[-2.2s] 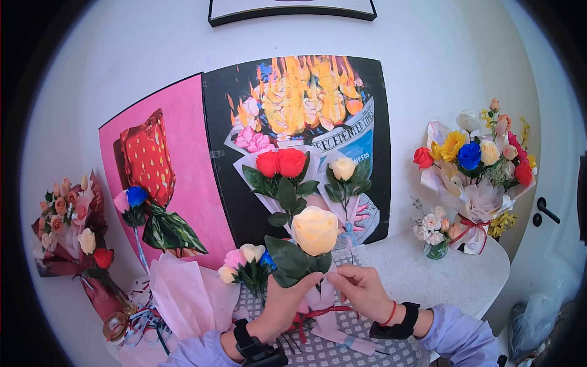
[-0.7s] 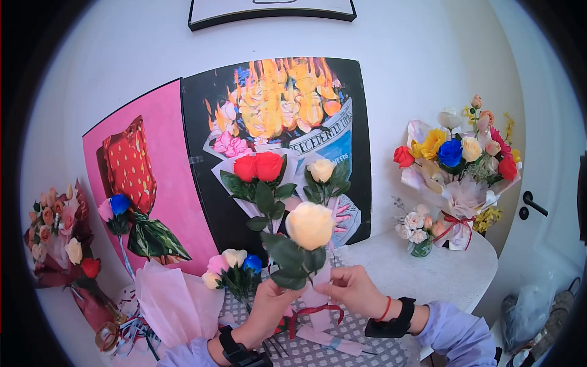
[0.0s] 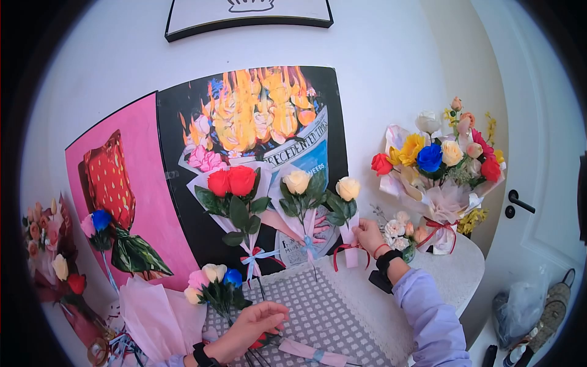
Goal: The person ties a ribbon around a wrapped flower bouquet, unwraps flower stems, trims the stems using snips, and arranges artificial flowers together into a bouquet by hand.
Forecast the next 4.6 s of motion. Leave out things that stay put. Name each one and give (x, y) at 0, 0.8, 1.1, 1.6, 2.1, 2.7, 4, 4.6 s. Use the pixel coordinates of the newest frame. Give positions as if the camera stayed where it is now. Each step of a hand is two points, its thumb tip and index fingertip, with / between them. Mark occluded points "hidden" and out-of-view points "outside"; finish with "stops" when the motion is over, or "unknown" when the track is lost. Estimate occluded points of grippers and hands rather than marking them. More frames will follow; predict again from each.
cream rose in wide wrap with blue ribbon: (302, 209) (306, 206) (305, 206) (298, 207) (301, 206) (308, 206) (299, 227) (306, 211)
left hand: (282, 316)/(286, 310) (315, 249)/(313, 247) (314, 247)/(314, 248) (312, 247)/(313, 248) (316, 249)/(316, 249) (308, 236)/(312, 240) (253, 198)/(270, 196) (236, 197)/(245, 194)
right hand: (353, 228)/(350, 228) (349, 227)/(344, 228) (348, 228)/(346, 228) (348, 229)/(346, 228) (350, 230)/(355, 219) (313, 253)/(315, 245) (323, 273)/(322, 278) (322, 261)/(319, 265)

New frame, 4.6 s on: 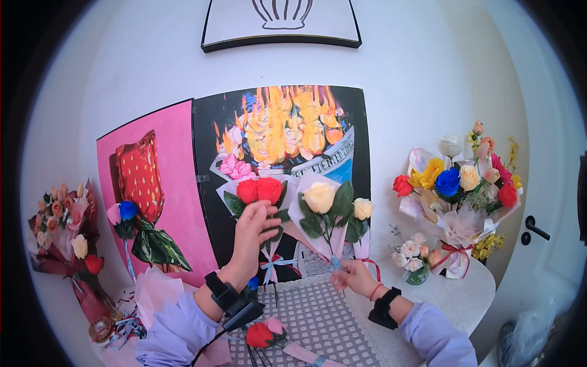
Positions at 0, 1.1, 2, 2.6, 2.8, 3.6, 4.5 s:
wrapped bouquet of three red roses: (260, 211) (260, 211) (263, 218) (273, 217) (261, 218) (266, 238) (273, 230)
left hand: (262, 206)/(271, 204) (276, 278)/(282, 282) (272, 263)/(266, 258) (280, 261)/(283, 261) (280, 260)/(284, 258) (285, 279)/(286, 274) (288, 275)/(288, 274)
right hand: (337, 273)/(334, 278) (335, 272)/(333, 271) (335, 272)/(335, 264) (340, 260)/(343, 253) (333, 250)/(336, 241) (314, 202)/(314, 205) (329, 197)/(323, 196)

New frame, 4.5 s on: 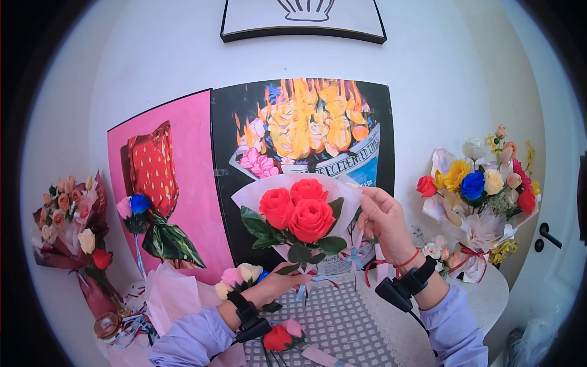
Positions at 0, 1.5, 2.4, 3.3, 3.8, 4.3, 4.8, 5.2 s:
wrapped bouquet of three red roses: (299, 229) (303, 210) stops
left hand: (310, 276)/(309, 275) (310, 251)/(313, 253) (310, 250)/(309, 257) (308, 251)/(308, 257) stops
right hand: (363, 197)/(355, 195) (367, 253)/(359, 262) (351, 276)/(347, 281) (305, 288)/(309, 292) (308, 289)/(312, 289) (305, 291)/(312, 294) (305, 291)/(312, 295) (326, 278)/(334, 280)

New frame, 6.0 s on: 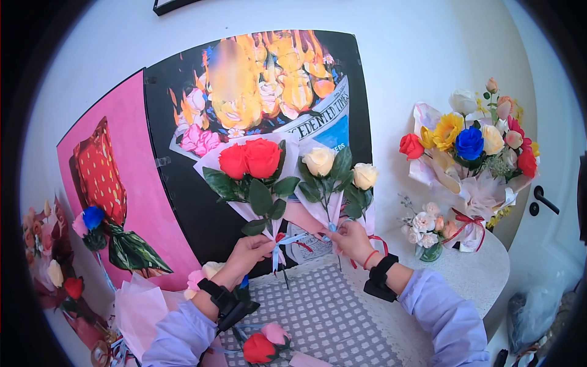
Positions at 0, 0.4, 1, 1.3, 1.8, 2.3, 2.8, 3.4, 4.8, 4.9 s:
right hand: (327, 233)/(335, 238) (343, 238)/(348, 234) (362, 228)/(371, 216) (369, 223)/(377, 214) (367, 228)/(380, 209) (370, 224)/(380, 208) (372, 228)/(386, 207) (351, 255)/(352, 245) (286, 283)/(290, 284) (286, 283)/(290, 284)

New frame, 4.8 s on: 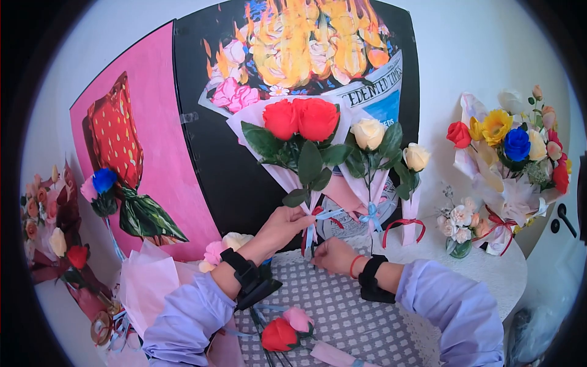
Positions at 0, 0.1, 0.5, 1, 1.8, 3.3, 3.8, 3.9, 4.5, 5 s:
wrapped bouquet of three red roses: (305, 157) (307, 156) (305, 159) (299, 161) (293, 161) (296, 160) (290, 161) (290, 161) (298, 160) (300, 160)

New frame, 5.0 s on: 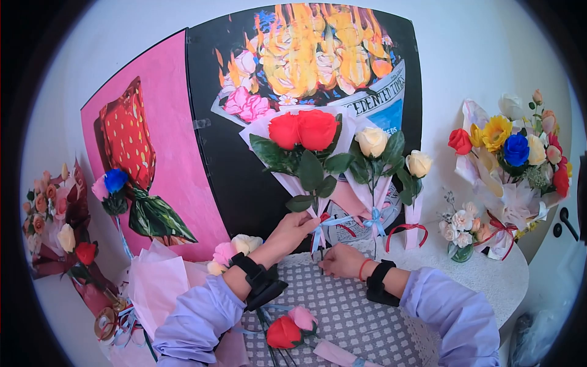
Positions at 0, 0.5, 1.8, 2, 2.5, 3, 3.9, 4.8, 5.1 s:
red and pink rose pair in pink wrap: (321, 348) (321, 348) (320, 304) (295, 271) (243, 231) (250, 239) (252, 230) (269, 327) (275, 308)
left hand: (320, 219)/(318, 225) (319, 222)/(318, 225) (219, 297)/(232, 291) (235, 320)/(245, 313) (242, 268)/(251, 257) (257, 263)/(260, 257) (258, 272)/(255, 269) (251, 262)/(263, 266) (249, 262)/(258, 272)
right hand: (321, 266)/(325, 269) (319, 267)/(325, 268) (337, 341)/(344, 337) (308, 314)/(311, 310) (262, 292)/(266, 278) (273, 297)/(273, 262) (269, 290)/(255, 269) (271, 340)/(281, 331) (279, 317)/(283, 316)

